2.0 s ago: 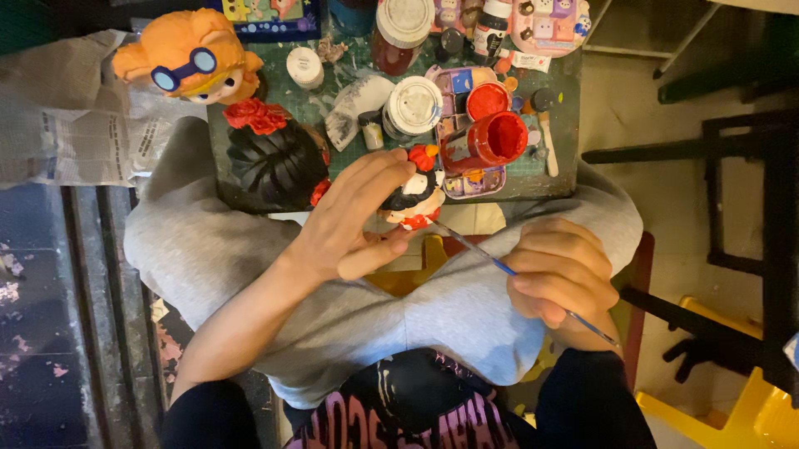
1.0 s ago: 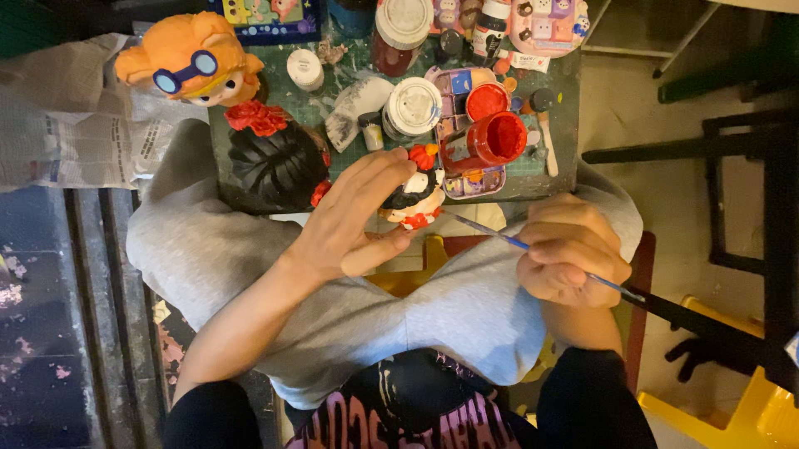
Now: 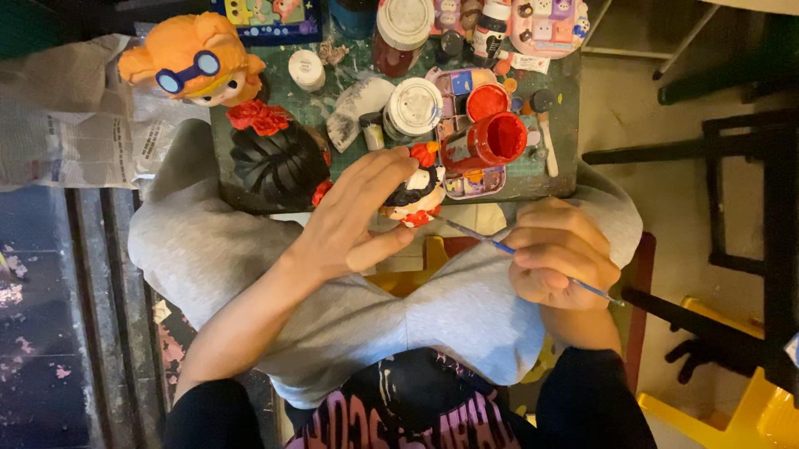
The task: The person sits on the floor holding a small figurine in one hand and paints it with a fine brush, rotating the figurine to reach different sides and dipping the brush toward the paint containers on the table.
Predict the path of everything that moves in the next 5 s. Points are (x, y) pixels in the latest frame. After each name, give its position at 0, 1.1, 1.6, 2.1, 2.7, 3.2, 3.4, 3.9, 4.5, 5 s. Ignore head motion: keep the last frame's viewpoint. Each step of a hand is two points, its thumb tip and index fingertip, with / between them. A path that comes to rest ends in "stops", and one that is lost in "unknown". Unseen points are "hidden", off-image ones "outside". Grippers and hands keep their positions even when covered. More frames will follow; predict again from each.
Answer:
thin blue paintbrush: (526, 257) (529, 244) (534, 239) (543, 220) (535, 186) (538, 185) (529, 188) (552, 193) (537, 223) (529, 244)
left hand: (407, 235)/(405, 165) (410, 231)/(407, 166) (407, 234)/(404, 166) (412, 228)/(409, 169) (425, 222)/(420, 192) (422, 218)/(418, 188) (422, 223)/(417, 202) (424, 224)/(401, 203) (421, 219)/(397, 194) (422, 217)/(392, 191)
right hand: (545, 277)/(528, 247) (557, 262)/(532, 234) (555, 255)/(534, 232) (575, 227)/(545, 211) (561, 171)/(533, 177) (561, 170)/(533, 176) (555, 174)/(530, 178) (584, 190)/(552, 186) (566, 232)/(537, 212) (555, 271)/(530, 237)

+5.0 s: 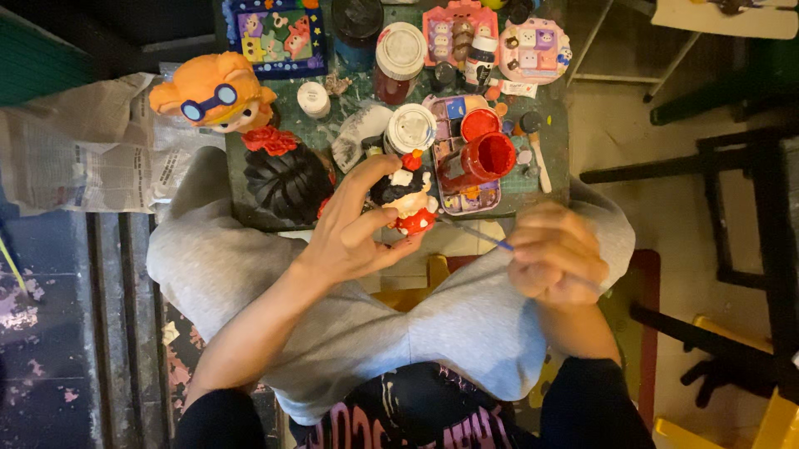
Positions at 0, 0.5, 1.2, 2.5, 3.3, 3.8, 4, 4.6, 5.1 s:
thin blue paintbrush: (519, 252) (502, 271) (518, 260) (473, 276) (474, 274) (483, 278) (487, 277) (495, 291) (509, 274)
right hand: (544, 275)/(521, 246) (500, 291)/(495, 259) (528, 270)/(508, 246) (454, 300)/(467, 263) (458, 296)/(469, 260) (487, 274)/(481, 268) (493, 278)/(485, 270) (504, 300)/(499, 291) (524, 276)/(520, 277)

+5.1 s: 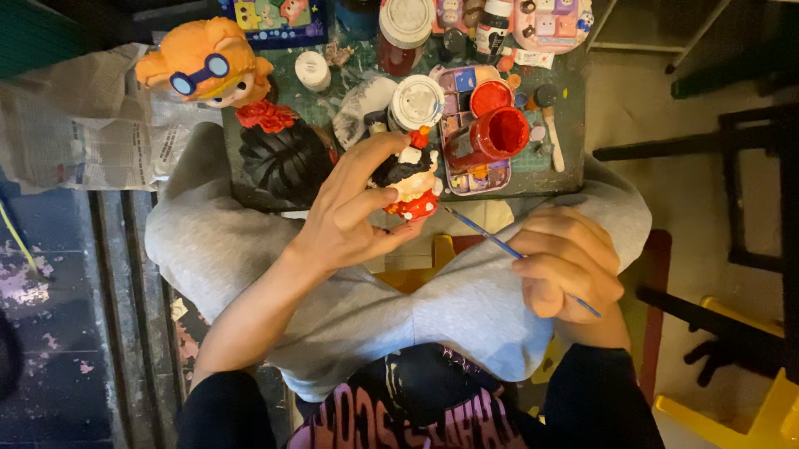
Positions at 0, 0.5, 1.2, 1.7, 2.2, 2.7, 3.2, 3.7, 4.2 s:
thin blue paintbrush: (518, 258) (508, 256) (492, 258) (500, 263) (481, 254) (482, 254) (487, 249) (529, 252) (543, 256)
left hand: (425, 220)/(392, 187) (422, 216)/(393, 186) (417, 216)/(392, 188) (420, 215)/(392, 189) (416, 216)/(399, 190) (414, 213)/(406, 188) (417, 213)/(401, 190) (417, 214)/(396, 185) (431, 227)/(375, 172)
right hand: (534, 261)/(529, 262) (516, 256)/(513, 252) (502, 256)/(498, 252) (503, 265)/(502, 253) (490, 251)/(484, 242) (487, 252)/(483, 241) (495, 252)/(494, 244) (544, 261)/(547, 260) (585, 280)/(565, 261)

